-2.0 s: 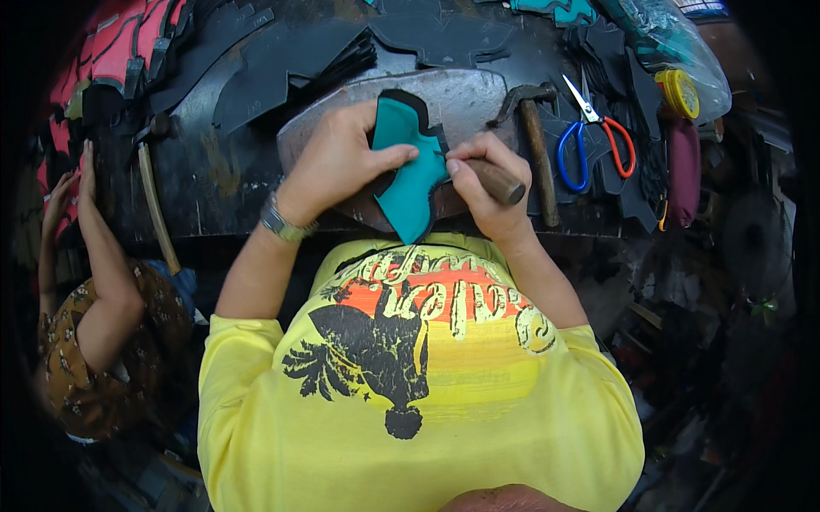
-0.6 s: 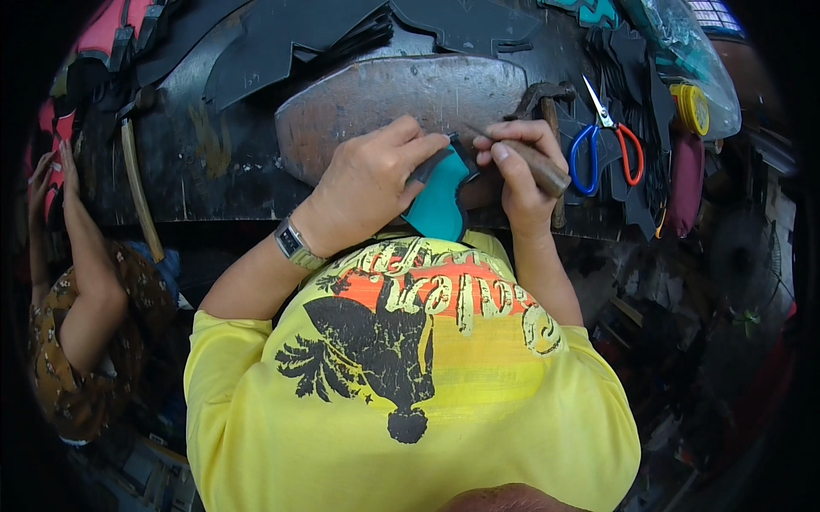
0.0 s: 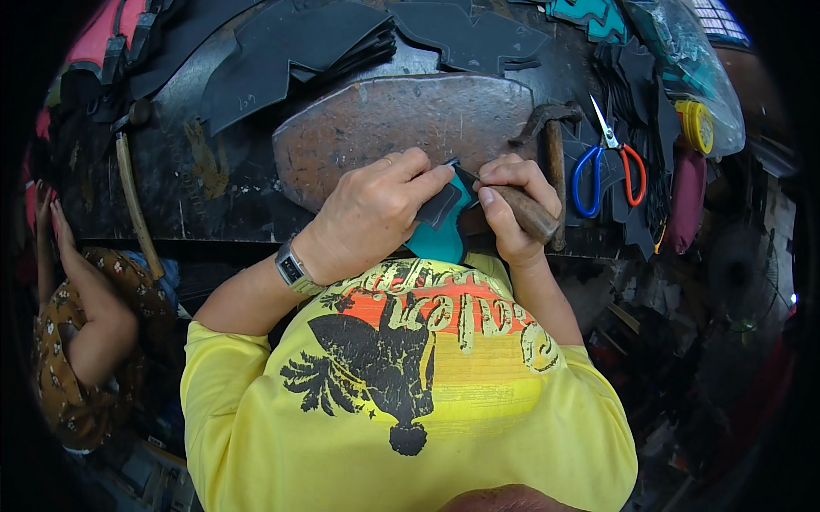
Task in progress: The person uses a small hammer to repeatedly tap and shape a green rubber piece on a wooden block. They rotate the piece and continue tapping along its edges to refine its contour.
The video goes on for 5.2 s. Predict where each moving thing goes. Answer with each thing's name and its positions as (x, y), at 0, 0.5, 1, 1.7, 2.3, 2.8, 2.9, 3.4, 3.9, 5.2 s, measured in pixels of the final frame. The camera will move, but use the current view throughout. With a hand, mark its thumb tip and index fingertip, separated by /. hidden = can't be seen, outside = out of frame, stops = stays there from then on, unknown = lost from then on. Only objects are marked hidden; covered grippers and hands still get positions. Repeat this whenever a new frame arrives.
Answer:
wooden-handled awl: (510, 204) (509, 204) (502, 206) (506, 206) (512, 205) (515, 203) (511, 204) (509, 201) (494, 205) (478, 210)
left hand: (417, 201)/(452, 168) (426, 199)/(452, 162) (428, 194)/(446, 172) (428, 193)/(435, 178) (430, 191)/(436, 176) (422, 198)/(435, 185) (422, 196)/(434, 185) (428, 189)/(430, 177) (415, 199)/(425, 187) (405, 205)/(420, 189)
right hand: (479, 191)/(485, 178) (476, 192)/(484, 177) (463, 184)/(471, 178) (461, 190)/(469, 182) (474, 182)/(483, 177) (469, 185)/(476, 179) (467, 188)/(474, 182) (464, 182)/(468, 168) (457, 183)/(458, 175) (446, 198)/(449, 181)

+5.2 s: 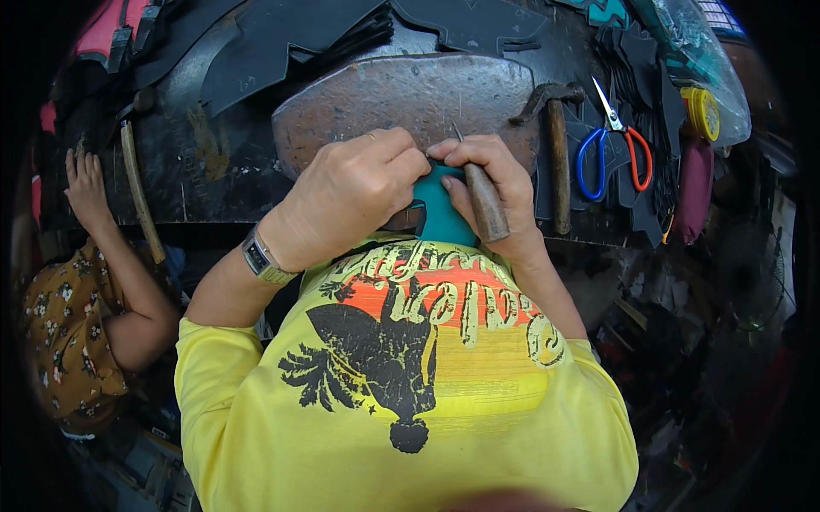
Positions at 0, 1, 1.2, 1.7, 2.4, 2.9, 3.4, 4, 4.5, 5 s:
teal and black shoe piece: (438, 195) (425, 199) (433, 186) (430, 187) (425, 194) (420, 189) (417, 188) (445, 190) (459, 174) (463, 170)
wooden-handled awl: (479, 189) (462, 234) (461, 228) (467, 213) (461, 228) (449, 232) (444, 234) (592, 201) (603, 154) (577, 238)
small hammer with dark wooden handle: (559, 143) (559, 143) (559, 143) (559, 143) (559, 143) (559, 143) (559, 143) (559, 138) (583, 115) (556, 159)
left hand: (405, 184)/(419, 166) (410, 177)/(406, 159) (421, 176)/(413, 159) (424, 179)/(414, 161) (394, 178)/(406, 168) (396, 171)/(402, 162) (395, 167)/(394, 158) (396, 163)/(397, 155) (410, 151)/(410, 142) (417, 151)/(415, 142)
right hand: (447, 178)/(449, 159) (445, 213)/(438, 195) (451, 212)/(441, 189) (447, 200)/(447, 181) (445, 212)/(441, 195) (439, 223)/(437, 202) (432, 226)/(422, 202) (543, 175)/(565, 148) (580, 146)/(597, 128) (518, 200)/(537, 155)

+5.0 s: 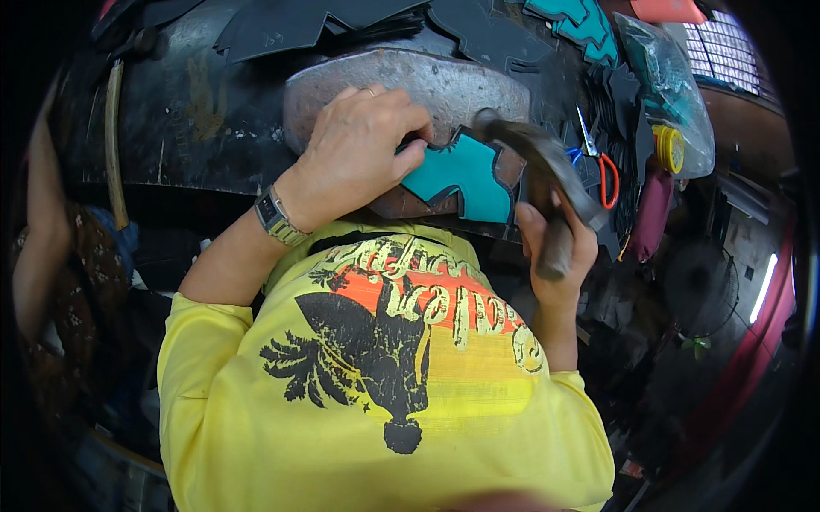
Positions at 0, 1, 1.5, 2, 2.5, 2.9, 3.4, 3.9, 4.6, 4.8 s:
wooden-handled awl: (557, 243) (520, 248) (509, 252) (532, 281) (553, 141) (528, 179) (464, 219) (460, 219) (452, 213) (447, 213)
small hammer with dark wooden handle: (541, 173) (502, 187) (493, 186) (530, 199) (553, 103) (547, 111) stops
left hand: (417, 146)/(417, 137) (419, 151)/(420, 142) (405, 142)/(402, 136) (406, 142)/(403, 136) (402, 152)/(398, 134) (408, 156)/(398, 141) (418, 155)/(408, 142) (415, 153)/(415, 141) (414, 153)/(415, 141) (410, 152)/(408, 139)
right hand: (505, 205)/(528, 166) (491, 225)/(512, 183) (480, 219)/(498, 167) (478, 223)/(496, 177) (549, 127)/(561, 96) (461, 155)/(473, 121) (432, 200)/(445, 190) (427, 199)/(438, 189) (424, 194)/(436, 183) (423, 194)/(431, 184)

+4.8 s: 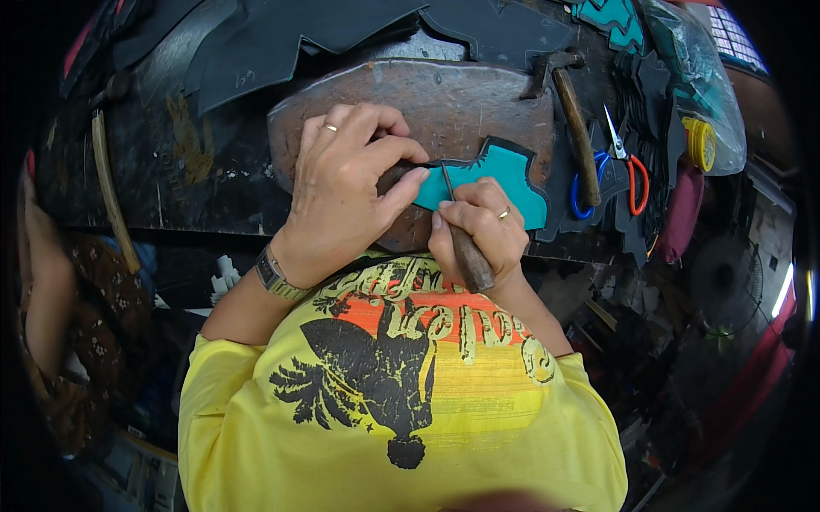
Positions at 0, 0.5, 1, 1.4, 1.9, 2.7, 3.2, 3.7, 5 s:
wooden-handled awl: (463, 238) (484, 243) (471, 236) (469, 240) (494, 235) (474, 231) (480, 234) (480, 229) (472, 229)
left hand: (418, 174)/(415, 160) (419, 183)/(425, 169) (420, 179)/(417, 160) (417, 180)/(413, 169) (414, 182)/(416, 169) (412, 179)/(410, 164) (412, 185)/(415, 175) (412, 184)/(412, 172) (407, 191)/(409, 181)
right hand: (437, 216)/(443, 209) (445, 220)/(458, 213) (440, 210)/(448, 203) (440, 212)/(445, 207) (452, 214)/(461, 207) (441, 210)/(446, 203) (445, 214)/(453, 206) (446, 210)/(451, 203) (438, 210)/(442, 206)

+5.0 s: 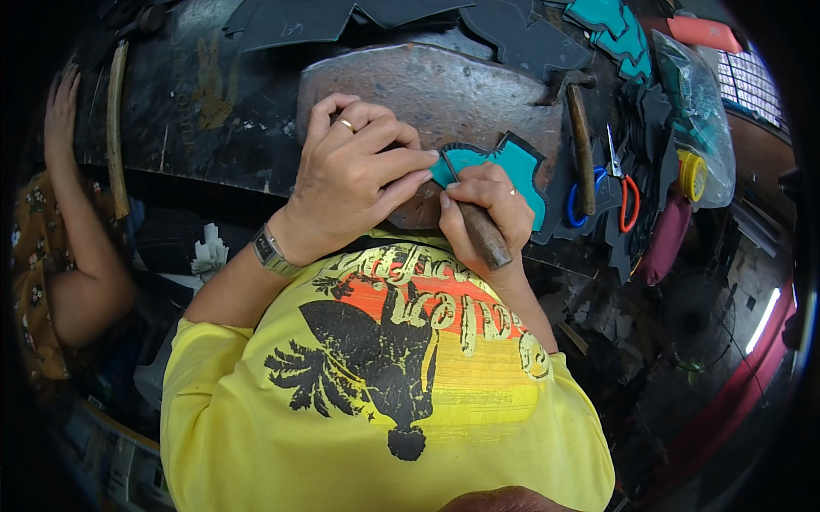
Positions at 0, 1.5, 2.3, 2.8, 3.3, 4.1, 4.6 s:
teal and black shoe piece: (487, 169) (486, 168) (490, 176) (485, 169) (483, 160) (494, 174) (499, 194)
wooden-handled awl: (475, 218) (481, 220) (595, 151) (601, 194) (518, 235) (620, 291) (546, 222)
small hammer with dark wooden handle: (580, 128) (580, 128) (577, 122) (594, 137) (478, 195) (632, 205) (542, 176)
left hand: (417, 173)/(421, 163) (414, 190)/(413, 169) (415, 175)/(407, 160) (406, 231)/(440, 190) (409, 240)/(434, 203) (426, 231)/(456, 200) (461, 222)/(491, 184)
right hand: (443, 196)/(450, 191) (440, 204)/(447, 196) (579, 129)/(599, 124) (560, 159)/(582, 127) (477, 210)/(476, 163) (596, 229)/(634, 177) (522, 195)/(539, 170)

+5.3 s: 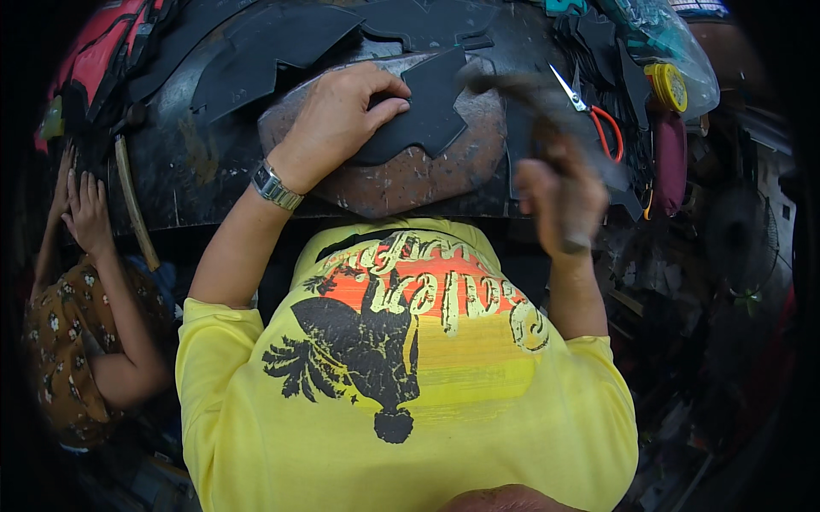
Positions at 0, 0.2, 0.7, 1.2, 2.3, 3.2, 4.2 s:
teal and black shoe piece: (413, 113) (411, 112) (408, 116) (414, 120) (424, 140) (422, 136) (426, 109)
wooden-handled awl: (574, 220) (533, 206) (537, 241) (471, 230) (594, 192) (527, 238) (501, 231)
small hammer with dark wooden handle: (541, 122) (490, 144) (501, 168) (409, 186) (565, 94) (492, 167) (451, 173)
left hand: (403, 103)/(405, 87) (404, 112)/(402, 94) (407, 113)/(405, 89) (409, 113)/(404, 88) (419, 156)/(421, 123) (417, 141)/(417, 124) (416, 109)/(417, 88)
right hand: (514, 164)/(539, 109) (488, 178)/(494, 128) (484, 205)/(490, 160) (428, 217)/(402, 161) (535, 139)/(558, 88) (490, 203)/(494, 163) (461, 209)/(445, 163)

